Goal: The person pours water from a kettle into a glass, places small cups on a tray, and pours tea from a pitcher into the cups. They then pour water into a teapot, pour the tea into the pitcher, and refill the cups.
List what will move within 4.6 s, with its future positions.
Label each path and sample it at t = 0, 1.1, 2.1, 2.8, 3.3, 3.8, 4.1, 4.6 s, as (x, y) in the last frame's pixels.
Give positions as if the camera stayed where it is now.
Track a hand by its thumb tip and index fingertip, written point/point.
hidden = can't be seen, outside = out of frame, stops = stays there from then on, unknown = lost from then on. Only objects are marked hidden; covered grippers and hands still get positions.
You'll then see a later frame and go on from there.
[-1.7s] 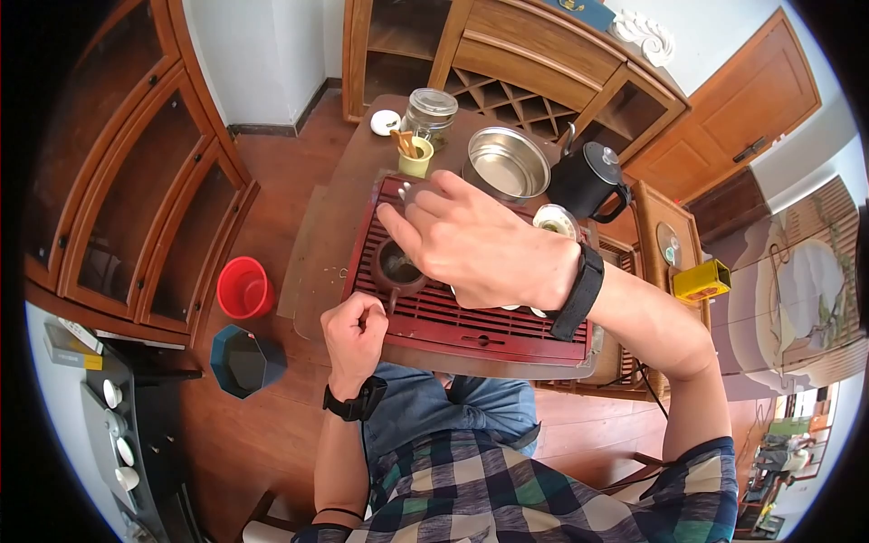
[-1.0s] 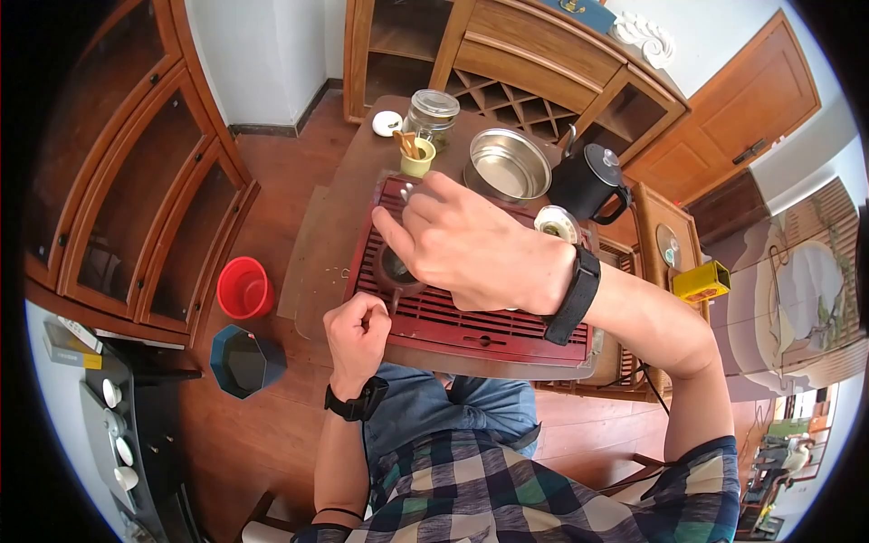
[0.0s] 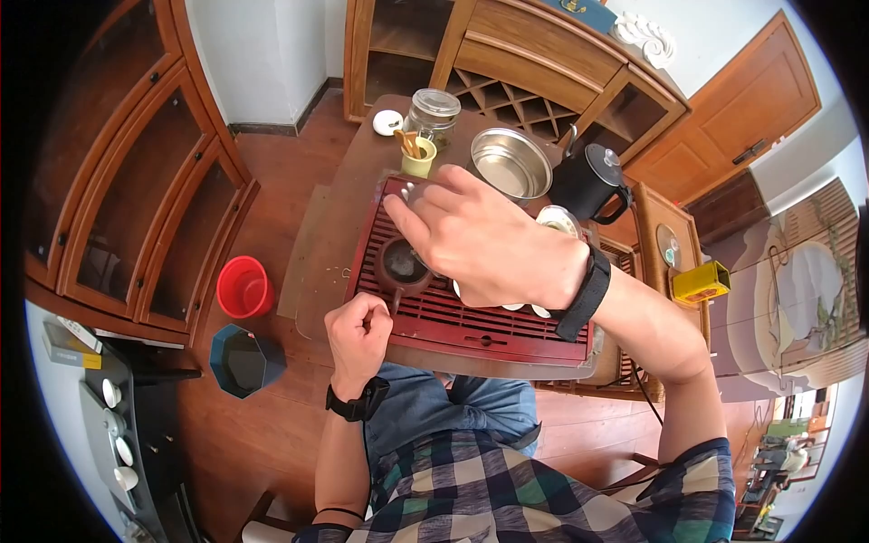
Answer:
glass tea strainer: (557, 223) (557, 223) (557, 223) (557, 223) (560, 232) (561, 209) (520, 205) (508, 210)
right hand: (463, 258)/(409, 199) (513, 233)/(515, 169) (560, 199)/(574, 156) (568, 262)/(583, 205) (560, 255)/(577, 200) (564, 239)/(583, 173) (525, 237)/(538, 167) (514, 241)/(524, 173)

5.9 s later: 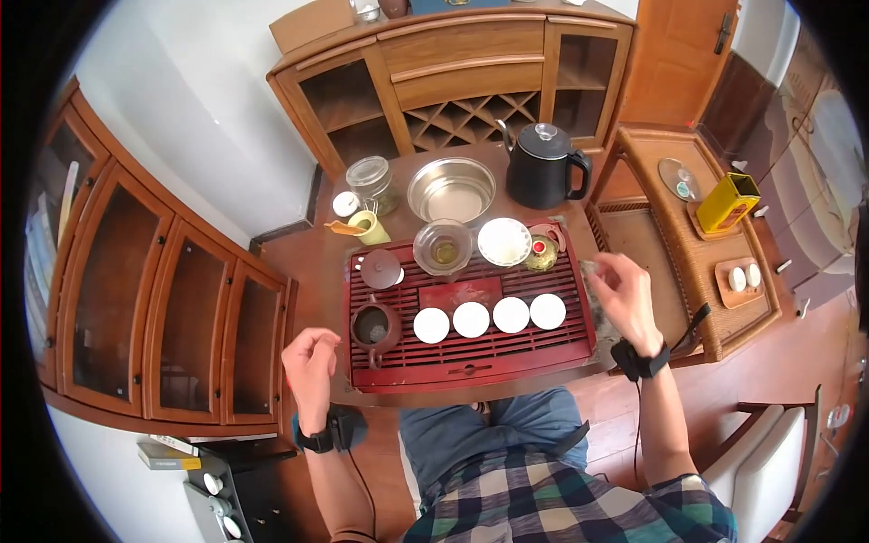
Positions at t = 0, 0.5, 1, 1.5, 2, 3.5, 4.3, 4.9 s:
brown clay teapot lid: (380, 269) (380, 269) (380, 268) (360, 268) (368, 319) stops
left hand: (326, 335)/(334, 342) (368, 279)/(370, 268) (379, 270)/(381, 257) (356, 272)/(355, 262) (364, 322)/(361, 314) (336, 350)/(341, 349) (324, 352)/(328, 349) (321, 353)/(324, 350)
right hand: (594, 278)/(596, 260) (618, 345)/(620, 334) (623, 348)/(624, 339) (623, 320)/(625, 309) (570, 253)/(569, 231) (550, 241)/(549, 227) stops

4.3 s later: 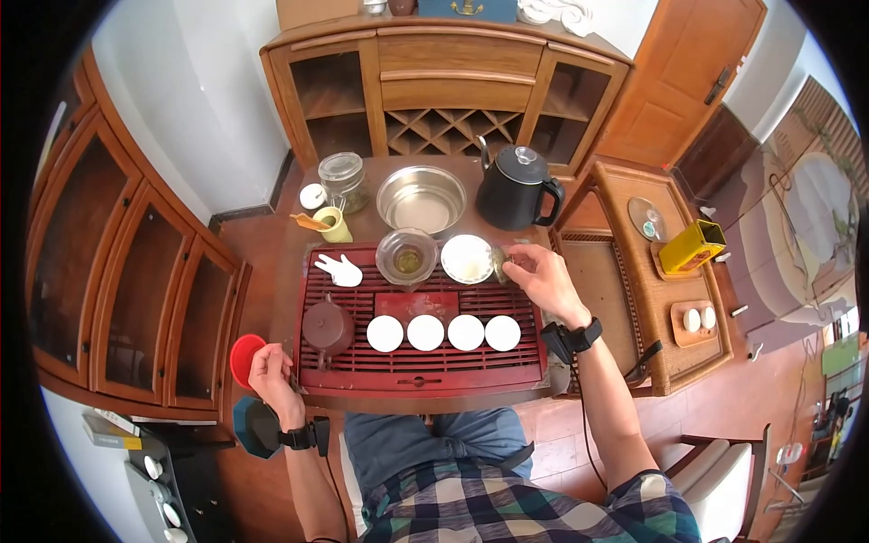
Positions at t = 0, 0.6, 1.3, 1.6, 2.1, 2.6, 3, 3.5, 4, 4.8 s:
black gooseneck kettle: (513, 189) (513, 189) (513, 189) (512, 188) (533, 171) (565, 184) (544, 203) (523, 202) (516, 202) (513, 203)
left hand: (274, 347)/(278, 344) (271, 347)/(275, 344) (281, 342)/(287, 341) (283, 343)/(289, 341) (288, 343)/(293, 343) stops
right hand: (508, 265)/(512, 251) (510, 260)/(513, 251) (551, 212)/(563, 192) (543, 203)/(547, 198) (575, 189)/(573, 174) (625, 191)/(623, 170) (603, 192)/(598, 181) (578, 178)/(570, 175) (569, 173)/(557, 167) (566, 168)/(557, 165)

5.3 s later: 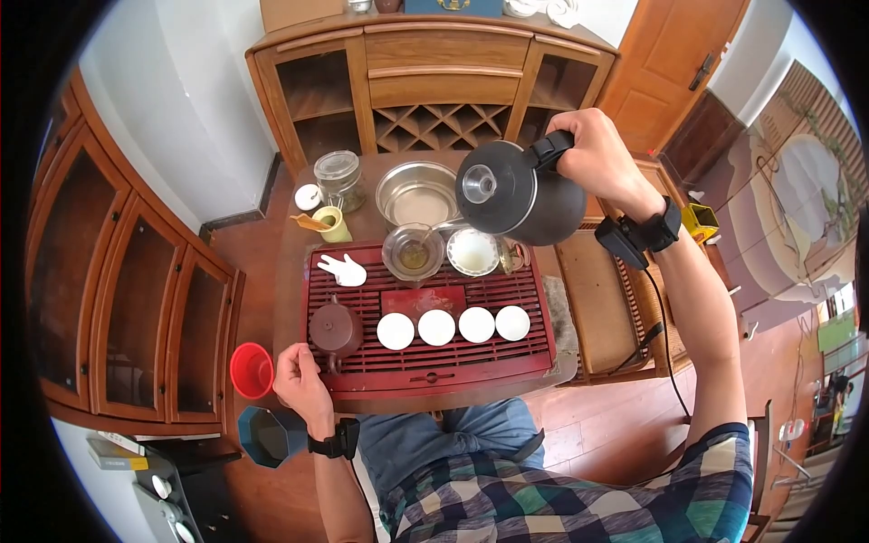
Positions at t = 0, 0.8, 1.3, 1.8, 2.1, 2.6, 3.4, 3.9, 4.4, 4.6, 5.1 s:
black gooseneck kettle: (521, 193) (515, 190) (512, 189) (513, 188) (511, 187) (511, 188) (510, 187) (510, 186) (528, 171) (536, 157) (521, 173)
right hand: (567, 153)/(557, 150) (564, 147)/(554, 142) (561, 150)/(551, 143) (561, 149)/(553, 142) (560, 144)/(546, 140) (562, 146)/(546, 141) (560, 144)/(546, 140) (560, 143)/(548, 140) (587, 159)/(578, 144) (585, 161)/(582, 147) (556, 181)/(558, 173)

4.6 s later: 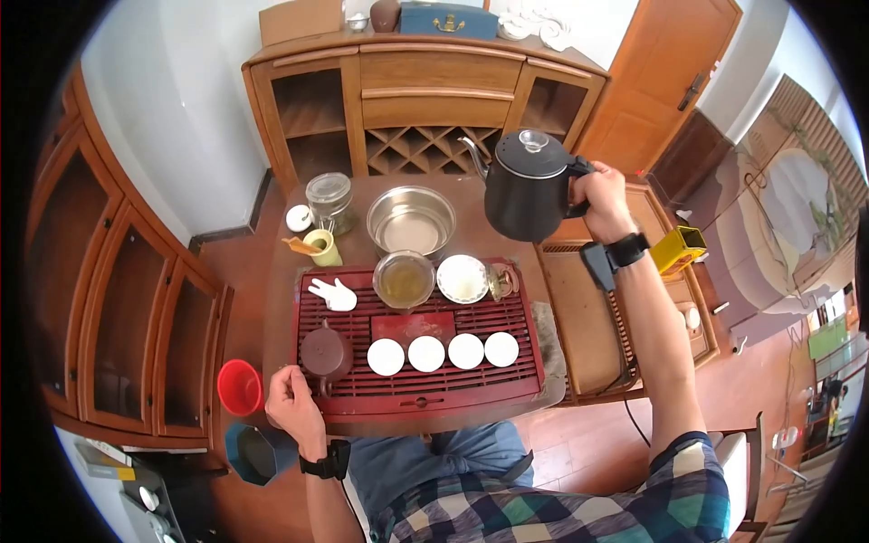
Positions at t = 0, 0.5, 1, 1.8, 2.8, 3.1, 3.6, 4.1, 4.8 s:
brown clay teapot lid: (323, 350) (323, 350) (323, 350) (323, 350) (323, 350) (323, 350) (323, 350) (323, 350) (324, 381)
black gooseneck kettle: (527, 186) (510, 201) (502, 204) stops
brown clay teapot: (327, 354) (327, 354) (327, 354) (327, 354) (327, 354) (327, 354) (327, 354) (324, 353) (326, 385)
left hand: (294, 370)/(295, 370) (293, 371)/(298, 371) (292, 372)/(296, 373) (280, 380)/(281, 376) (287, 490)/(283, 483) (317, 400)/(311, 391) (319, 384)/(321, 386) (310, 373)/(308, 377) (302, 409)/(300, 411)
right hand: (574, 189)/(572, 174) (545, 208)/(547, 199) (531, 218)/(536, 207) (584, 298)/(584, 316) (560, 360)/(563, 387) (545, 356)/(551, 385) (536, 362)/(541, 387) (532, 375)/(536, 398) (346, 406)/(335, 401)

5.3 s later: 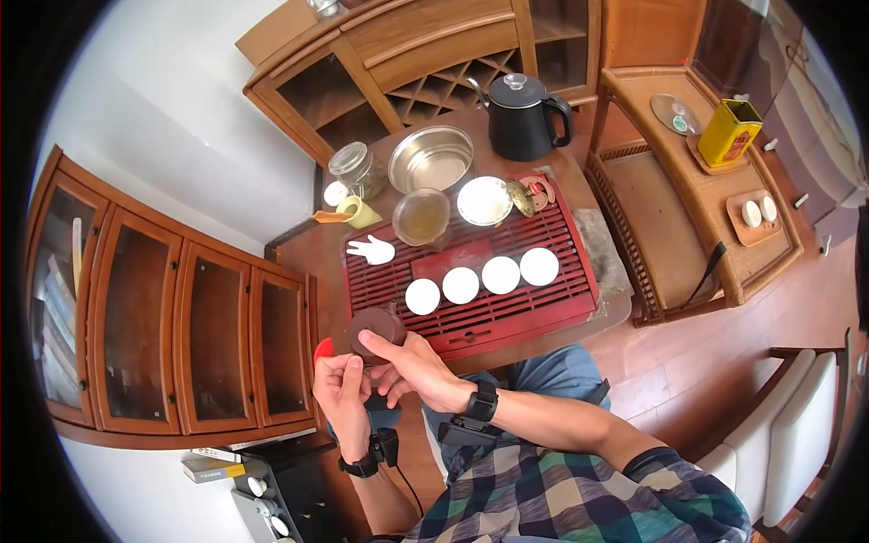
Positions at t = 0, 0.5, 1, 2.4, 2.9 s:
left hand: (354, 358)/(352, 363) (358, 347)/(355, 353) (356, 340)/(352, 346) stops
right hand: (367, 332)/(375, 364) (377, 322)/(376, 353) (385, 308)/(371, 346) (390, 305)/(365, 345) (390, 307)/(363, 345)

